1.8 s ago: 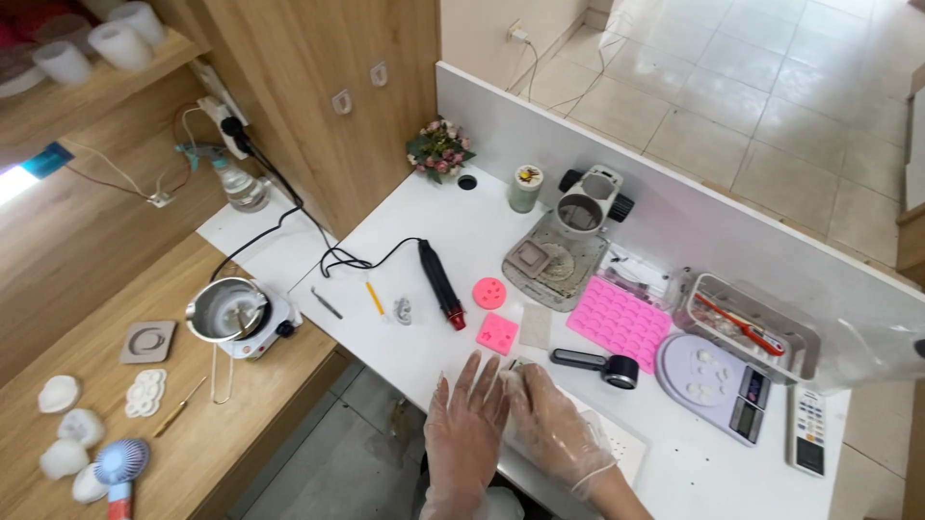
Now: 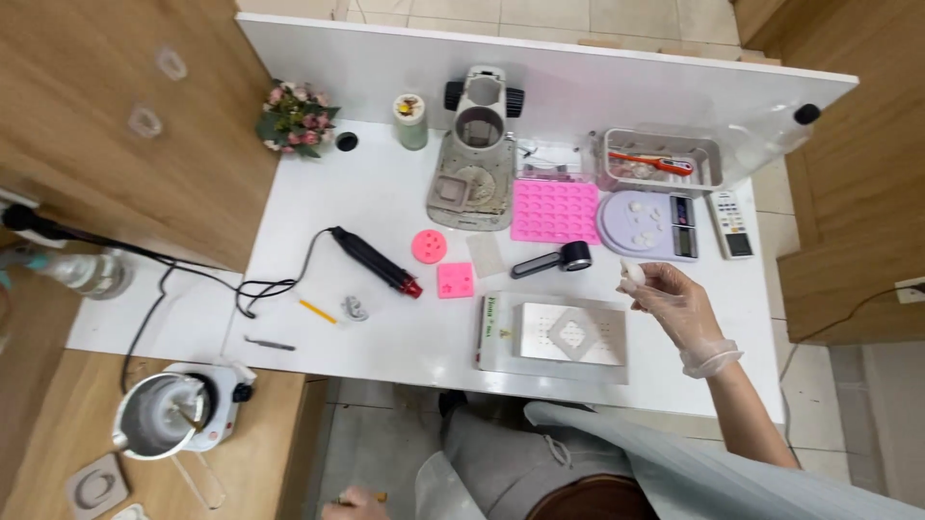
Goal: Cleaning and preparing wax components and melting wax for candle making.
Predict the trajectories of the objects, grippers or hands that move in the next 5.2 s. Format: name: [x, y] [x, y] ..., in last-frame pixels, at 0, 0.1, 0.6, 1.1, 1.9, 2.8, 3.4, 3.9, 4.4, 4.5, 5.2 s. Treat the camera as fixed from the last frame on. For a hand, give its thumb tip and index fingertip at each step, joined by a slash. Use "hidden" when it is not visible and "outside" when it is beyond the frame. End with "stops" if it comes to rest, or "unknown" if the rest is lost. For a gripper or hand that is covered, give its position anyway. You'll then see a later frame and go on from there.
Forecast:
small white wax figurine: [632, 276] [649, 266] [683, 252] [705, 265] [676, 257] [627, 247] [663, 267] [669, 272] [671, 269] [673, 270] [687, 278]
wooden-handled awl: [367, 498] [381, 457] [540, 307] [599, 300] [605, 346] [722, 262] outside outside outside outside [876, 276]
left hand: [338, 493]/[344, 507] [356, 450]/[362, 468] [506, 307]/[497, 325] [558, 299]/[542, 310] [560, 341]/[560, 345] [611, 246]/[644, 234] [649, 265]/[651, 228] [655, 263]/[667, 241] [689, 301]/[660, 239] [690, 299]/[661, 239] [697, 306]/[680, 253]
right hand: [627, 286]/[630, 276] [642, 279]/[646, 269] [684, 267]/[681, 250] [705, 280]/[702, 265] [673, 273]/[679, 258] [627, 286]/[645, 254] [868, 263]/[825, 254] [849, 296]/[811, 284] [810, 284]/[809, 270] [733, 288]/[787, 256] [721, 289]/[760, 264]

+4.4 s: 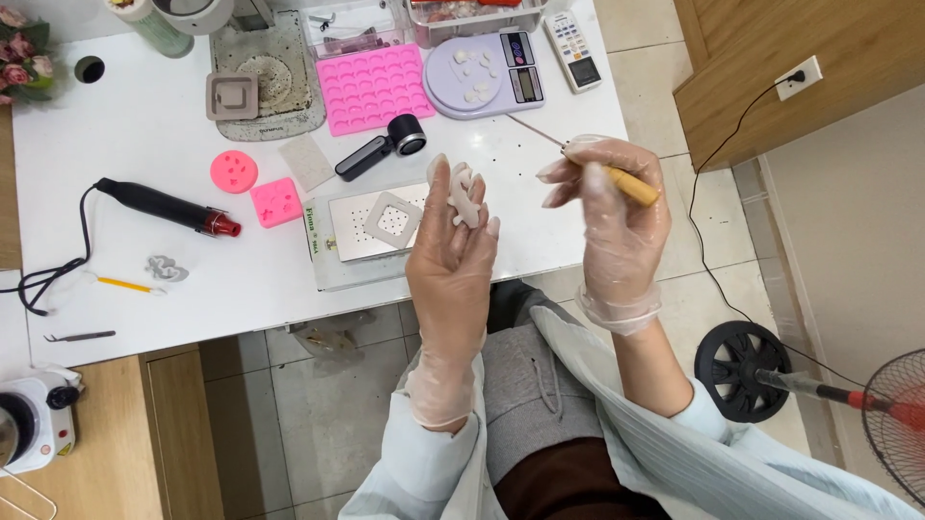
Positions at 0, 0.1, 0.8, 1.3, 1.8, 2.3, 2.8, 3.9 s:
small white wax figurine: [464, 196] [465, 198] [486, 201] [487, 196] [539, 234] [564, 257] stops
wooden-handled awl: [593, 165] [573, 160] [552, 175] [614, 154] [650, 180] [669, 176] [667, 183] [654, 196]
left hand: [493, 227]/[440, 164] [493, 224]/[441, 165] [506, 229]/[468, 173] [492, 219]/[470, 177] [553, 256]/[552, 213] [590, 279]/[585, 239] [581, 247]/[592, 226] [579, 247]/[590, 232]
right hand: [590, 171]/[589, 153] [521, 201]/[562, 145] [514, 204]/[547, 161] [618, 155]/[616, 135] [676, 162]/[649, 171] [696, 155]/[664, 175] [684, 165]/[660, 178] [650, 189]/[644, 192]

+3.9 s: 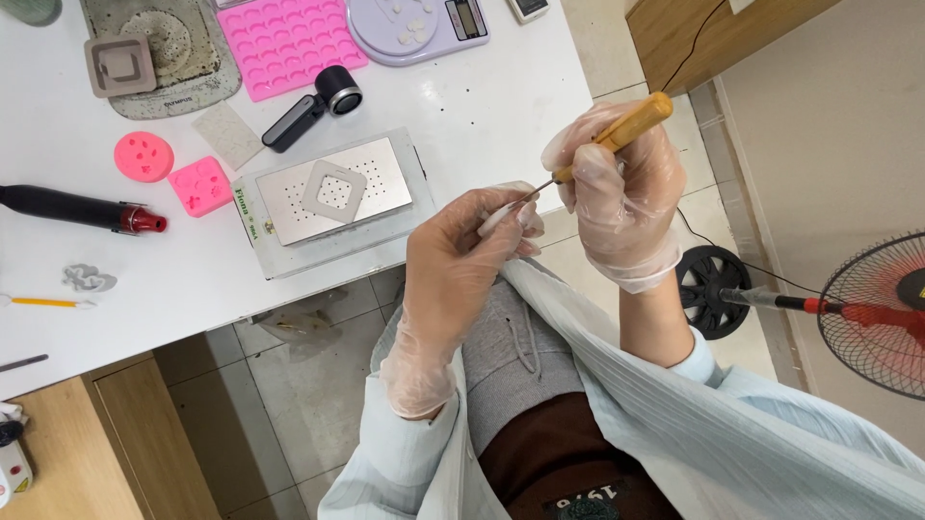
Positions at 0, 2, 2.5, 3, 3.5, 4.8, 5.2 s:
small white wax figurine: [502, 218] [502, 223] [501, 222] [453, 199] [402, 167] [400, 144] [400, 146]
wooden-handled awl: [593, 152] [568, 152] [569, 150] [557, 139] [517, 177] [475, 213] [475, 214]
left hand: [519, 214]/[529, 196] [520, 215]/[533, 203] [524, 217]/[532, 198] [467, 213]/[467, 176] [408, 184]/[382, 131] [415, 164]/[387, 117] [413, 168]/[386, 123]
right hand: [588, 144]/[582, 148] [542, 153]/[552, 152] [541, 145]/[556, 149] [561, 117]/[541, 127] [513, 191]/[518, 159] [473, 230]/[484, 209] [473, 230]/[481, 214]

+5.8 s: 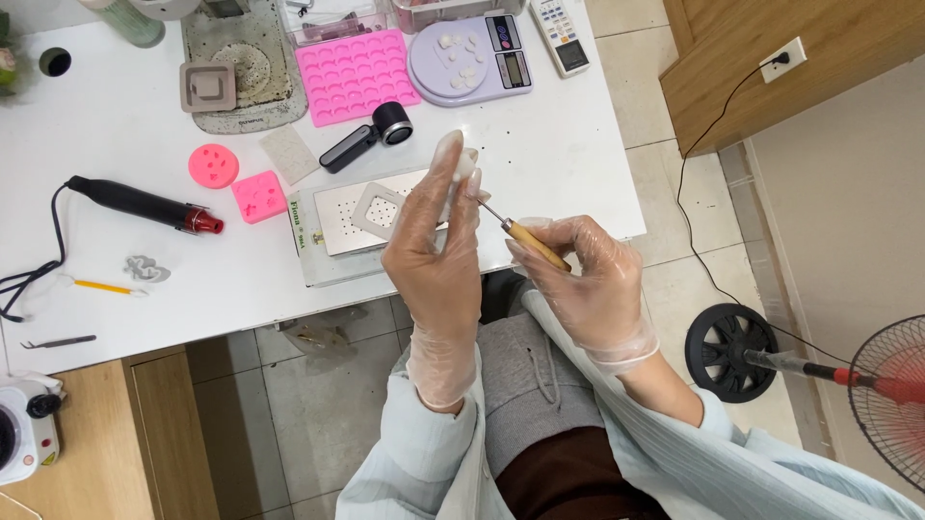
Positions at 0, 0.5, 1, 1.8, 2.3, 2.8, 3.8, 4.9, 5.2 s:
small white wax figurine: [465, 163] [470, 164] [474, 168] [481, 170] [486, 173] [483, 183] [490, 193] [488, 223] [481, 223]
wooden-handled awl: [519, 233] [518, 230] [516, 229] [513, 226] [513, 225] [514, 229] [511, 224] [523, 209] [515, 210]
left hand: [474, 186]/[456, 143] [476, 184]/[461, 142] [482, 188]/[467, 147] [486, 193]/[473, 153] [494, 195]/[483, 158] [508, 210]/[477, 155] [514, 223]/[484, 166] [504, 234]/[486, 200] [489, 228]/[474, 203]
right hand: [514, 247]/[528, 234] [513, 245]/[530, 233] [512, 244]/[527, 233] [512, 239]/[520, 234] [509, 237]/[519, 232] [507, 239]/[517, 227] [508, 235]/[518, 229] [529, 198]/[531, 201] [513, 198]/[521, 200]

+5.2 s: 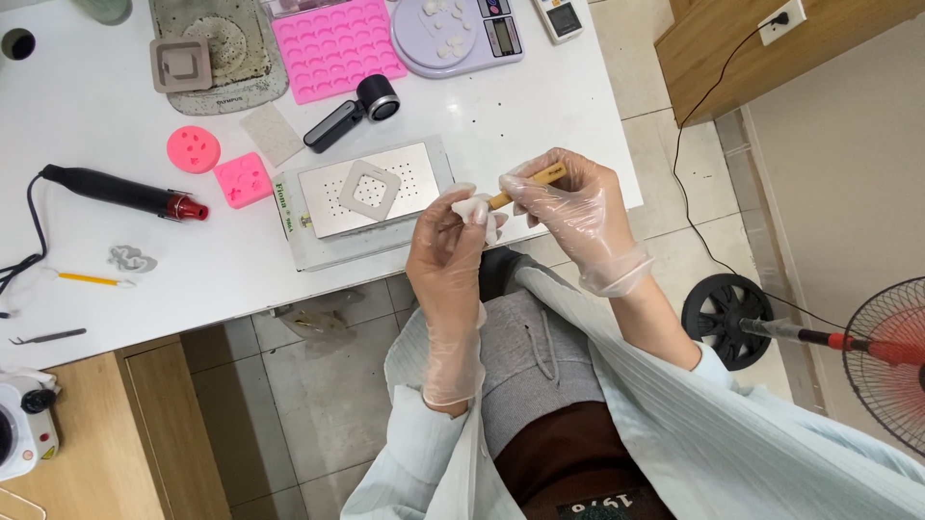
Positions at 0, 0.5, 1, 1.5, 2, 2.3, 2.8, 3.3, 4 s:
small white wax figurine: [473, 211] [470, 213] [471, 214] [469, 211] [453, 207] [457, 184] [419, 189] [415, 182] [406, 177]
wooden-handled awl: [507, 196] [509, 196] [518, 192] [526, 186] [507, 169] [504, 149] [452, 153] [438, 145] [427, 149]
square white wax frame: [369, 191] [369, 191] [369, 191] [369, 191] [369, 191] [369, 191] [384, 205] [399, 212] [406, 207]
left hand: [481, 216]/[465, 190] [474, 219]/[456, 190] [472, 219]/[449, 188] [472, 217]/[443, 188] [463, 233]/[421, 197] [428, 242]/[353, 214] [431, 239]/[373, 205] [451, 227]/[378, 199] [460, 220]/[389, 186]
right hand: [506, 185]/[514, 186] [512, 186]/[518, 184] [522, 182]/[528, 183] [533, 174]/[538, 175] [517, 147]/[514, 156] [511, 125]/[509, 139] [439, 143]/[458, 147] [425, 135]/[444, 136] [411, 150]/[428, 142]

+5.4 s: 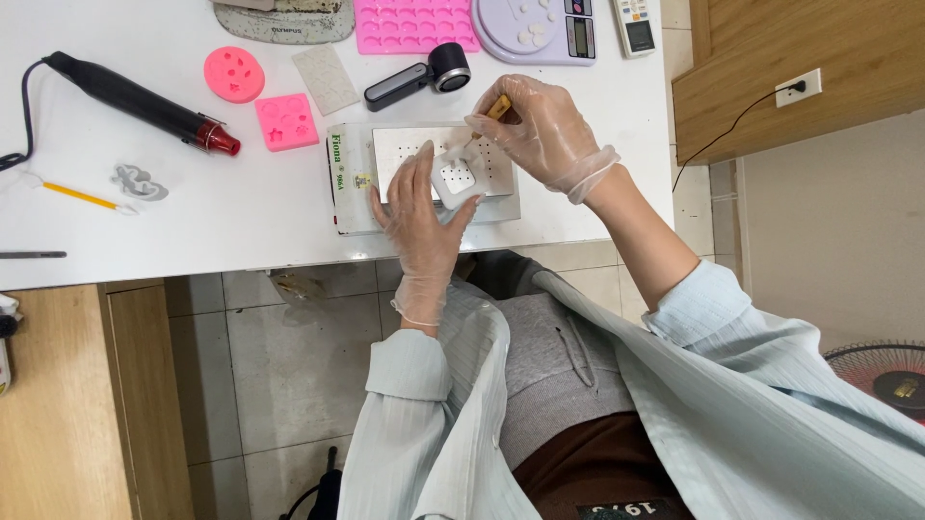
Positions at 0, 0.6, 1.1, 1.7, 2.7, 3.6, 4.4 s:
small white wax figurine: [460, 147] [459, 145] [460, 145] [462, 141] [468, 187] [530, 156] [567, 200]
wooden-handled awl: [486, 123] [485, 122] [486, 121] [484, 120] [486, 154] [591, 117] [669, 164]
square white wax frame: [457, 176] [457, 176] [458, 174] [459, 173] [460, 209] [473, 217] [570, 243]
left hand: [484, 204]/[428, 148] [484, 203]/[429, 148] [484, 201]/[429, 145] [484, 200]/[430, 145] [454, 208]/[457, 201] [401, 200]/[453, 162] [472, 224]/[537, 164]
right hand: [472, 123]/[486, 114] [470, 126]/[487, 113] [471, 123]/[488, 112] [470, 124]/[484, 113] [477, 162]/[484, 146] [623, 73]/[599, 103] [726, 119]/[713, 140]

